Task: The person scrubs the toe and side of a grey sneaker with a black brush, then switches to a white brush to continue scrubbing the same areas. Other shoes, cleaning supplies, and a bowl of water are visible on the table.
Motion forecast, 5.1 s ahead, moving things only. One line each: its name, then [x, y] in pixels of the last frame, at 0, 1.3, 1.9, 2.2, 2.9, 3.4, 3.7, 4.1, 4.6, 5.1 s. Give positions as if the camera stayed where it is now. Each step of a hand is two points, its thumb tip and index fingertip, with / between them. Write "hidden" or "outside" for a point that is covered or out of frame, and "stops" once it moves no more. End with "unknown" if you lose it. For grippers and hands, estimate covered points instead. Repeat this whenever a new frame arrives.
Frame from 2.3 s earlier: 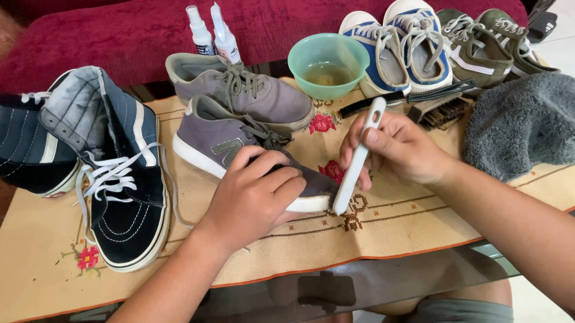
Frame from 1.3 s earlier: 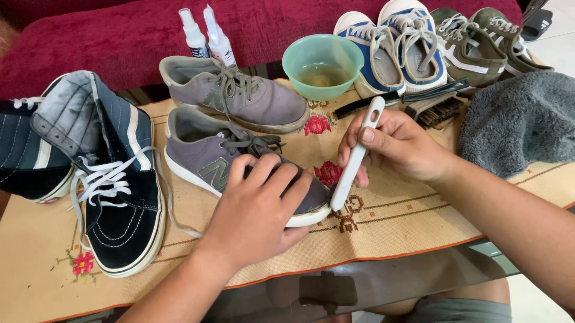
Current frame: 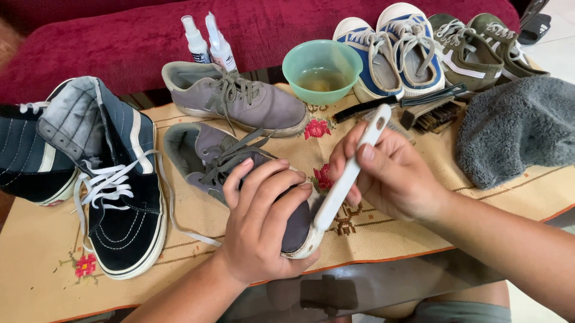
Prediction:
white-handled brush: [351, 170] [345, 209] [354, 169] [352, 198] [353, 184] [349, 197] [358, 166] [354, 182] [357, 184] [347, 212]
left hand: [318, 251]/[307, 190] [318, 268]/[308, 189] [322, 251]/[311, 192] [320, 261]/[312, 192] [324, 255]/[313, 192] [325, 249]/[311, 187] [326, 242]/[312, 190] [330, 244]/[312, 190] [326, 247]/[312, 190] [327, 247]/[313, 189]
right hand: [361, 154]/[352, 158] [351, 198]/[344, 201] [361, 148]/[352, 156] [357, 183]/[348, 189] [357, 168]/[351, 174] [353, 181]/[346, 189] [363, 146]/[356, 153] [358, 163]/[354, 172] [361, 171]/[355, 176] [351, 201]/[345, 207]

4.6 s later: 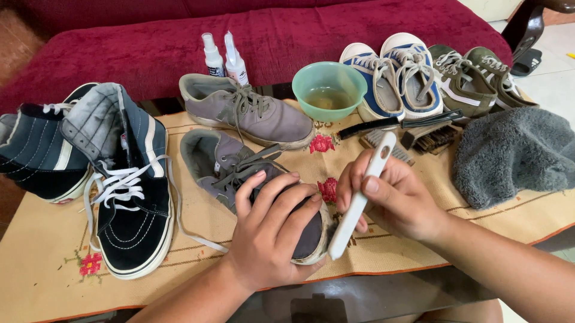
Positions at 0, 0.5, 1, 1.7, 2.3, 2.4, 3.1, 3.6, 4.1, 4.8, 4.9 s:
white-handled brush: [361, 196] [351, 223] [355, 216] [366, 171] [355, 203] [353, 207] [350, 216] [354, 208] [362, 182] [350, 218] [356, 197]
right hand: [366, 185]/[359, 190] [355, 212]/[349, 218] [359, 206]/[351, 209] [372, 158]/[364, 161] [359, 185]/[352, 194] [357, 188]/[350, 198] [353, 201]/[346, 210] [355, 193]/[347, 201] [367, 165]/[359, 170] [354, 204]/[347, 211] [360, 180]/[351, 185]

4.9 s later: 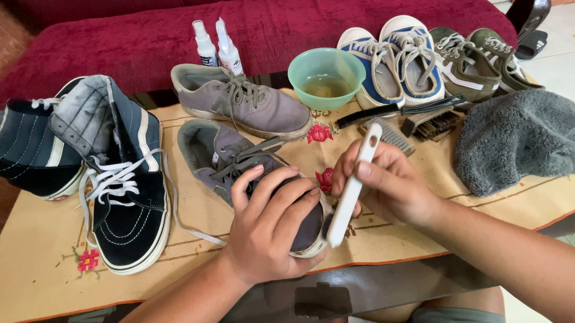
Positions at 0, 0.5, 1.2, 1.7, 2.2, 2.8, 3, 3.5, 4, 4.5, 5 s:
white-handled brush: [354, 187] [355, 165] [351, 176] [354, 166] [352, 182] [353, 207] [351, 178] [349, 202] [349, 189] [351, 172] [349, 201]
left hand: [330, 248]/[316, 197] [324, 254]/[313, 200] [326, 260]/[316, 205] [326, 262]/[317, 206] [323, 271]/[318, 210] [328, 267]/[318, 207] [326, 268]/[315, 210] [332, 265]/[316, 210] [328, 269]/[317, 209] [327, 271]/[314, 210] [330, 267]/[314, 209]
right hand: [358, 169]/[349, 175] [362, 146]/[353, 151] [356, 155]/[347, 162] [359, 147]/[352, 152] [355, 163]/[348, 167] [357, 184]/[349, 192] [356, 156]/[345, 163] [354, 179]/[345, 188] [353, 166]/[343, 174] [356, 151]/[347, 157] [353, 179]/[345, 188]

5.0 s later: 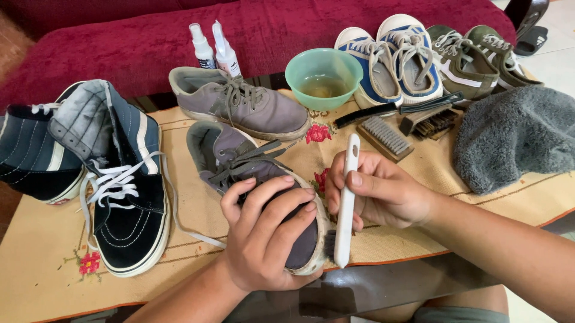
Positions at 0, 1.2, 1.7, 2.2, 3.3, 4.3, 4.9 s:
white-handled brush: [347, 202] [351, 193] [351, 202] [357, 196] [359, 197] [362, 195] [358, 210]
left hand: [327, 269]/[311, 211] [325, 270]/[314, 209] [325, 267]/[313, 208] [328, 267]/[316, 206] [327, 270]/[319, 209] [327, 269]/[321, 209] [333, 271]/[328, 204]
right hand: [350, 179]/[343, 189] [351, 168]/[349, 179] [355, 180]/[349, 190] [363, 179]/[355, 185] [362, 177]/[355, 186] [366, 178]/[358, 185] [360, 194]/[355, 204]

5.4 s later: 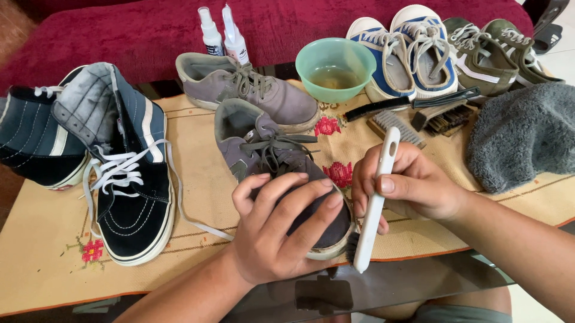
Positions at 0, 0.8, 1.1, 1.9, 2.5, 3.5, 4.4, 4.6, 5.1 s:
white-handled brush: [376, 201] [384, 174] [375, 203] [374, 201] [383, 170] [370, 194] [372, 179] [378, 175] [379, 167]
left hand: [347, 265]/[337, 196] [337, 258]/[325, 188] [334, 259]/[324, 190] [335, 259]/[323, 190] [337, 248]/[321, 192] [336, 255]/[323, 192] [335, 253]/[321, 195] [336, 250]/[321, 195] [338, 248]/[321, 194]
right hand: [381, 186]/[373, 194] [390, 157]/[381, 167] [380, 192]/[372, 200] [382, 192]/[370, 195] [390, 153]/[379, 160] [379, 180]/[367, 183] [381, 163]/[370, 168] [386, 158]/[374, 163] [387, 150]/[373, 156]

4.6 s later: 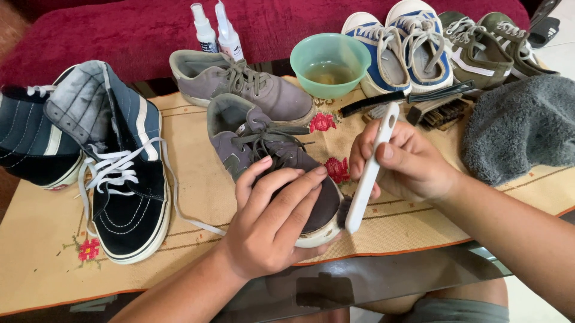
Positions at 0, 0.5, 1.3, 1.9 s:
white-handled brush: [372, 169] [373, 162] [371, 168] [363, 139]
left hand: [329, 244]/[315, 190] [332, 242]/[315, 189] [331, 243]/[314, 192] [331, 226]/[307, 178]
right hand: [380, 152]/[368, 157] [381, 144]/[368, 150] [377, 154]/[365, 159] [378, 149]/[348, 144]

